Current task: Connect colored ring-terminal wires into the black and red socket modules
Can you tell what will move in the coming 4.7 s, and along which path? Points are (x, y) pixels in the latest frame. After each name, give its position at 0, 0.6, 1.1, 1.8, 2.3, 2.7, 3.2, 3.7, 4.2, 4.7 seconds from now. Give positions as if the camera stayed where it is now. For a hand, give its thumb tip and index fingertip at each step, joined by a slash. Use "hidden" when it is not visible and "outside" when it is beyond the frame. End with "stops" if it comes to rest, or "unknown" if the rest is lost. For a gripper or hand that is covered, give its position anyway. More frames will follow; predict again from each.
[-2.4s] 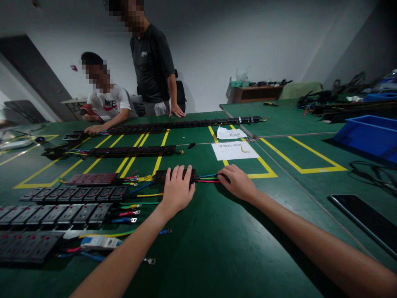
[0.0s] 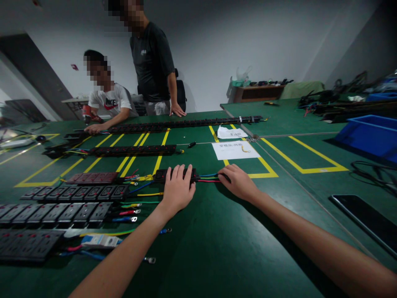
right hand: (220, 176)/(218, 177) (220, 175)/(218, 177) (219, 176)/(218, 177) (219, 176)/(217, 176) (218, 176)/(214, 173) (218, 177)/(213, 170) (218, 177)/(214, 171) (217, 177)/(215, 169) (216, 180)/(213, 170) (220, 172)/(220, 168)

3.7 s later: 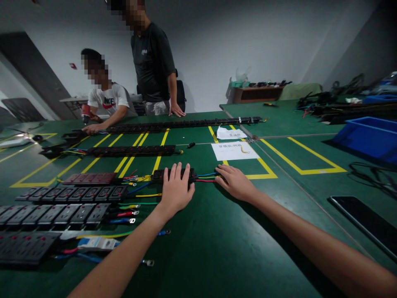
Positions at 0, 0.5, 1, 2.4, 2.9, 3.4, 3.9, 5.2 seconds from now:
left hand: (193, 182)/(189, 165) (193, 182)/(189, 165) (194, 184)/(196, 170) (193, 182)/(192, 168) (193, 182)/(193, 168) (192, 182)/(195, 169) (193, 184)/(199, 174) (194, 186)/(201, 178)
right hand: (216, 178)/(214, 170) (216, 181)/(212, 171) (219, 173)/(220, 169) (219, 174)/(222, 178) (215, 181)/(217, 181) (219, 172)/(221, 177) (213, 175)/(209, 168) (210, 187)/(202, 168)

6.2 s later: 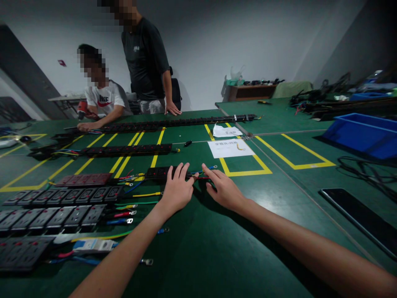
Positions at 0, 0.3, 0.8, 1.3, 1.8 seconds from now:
right hand: (209, 183)/(201, 163) (210, 181)/(202, 163) (212, 180)/(205, 164) (212, 180)/(207, 163) (217, 176)/(214, 167)

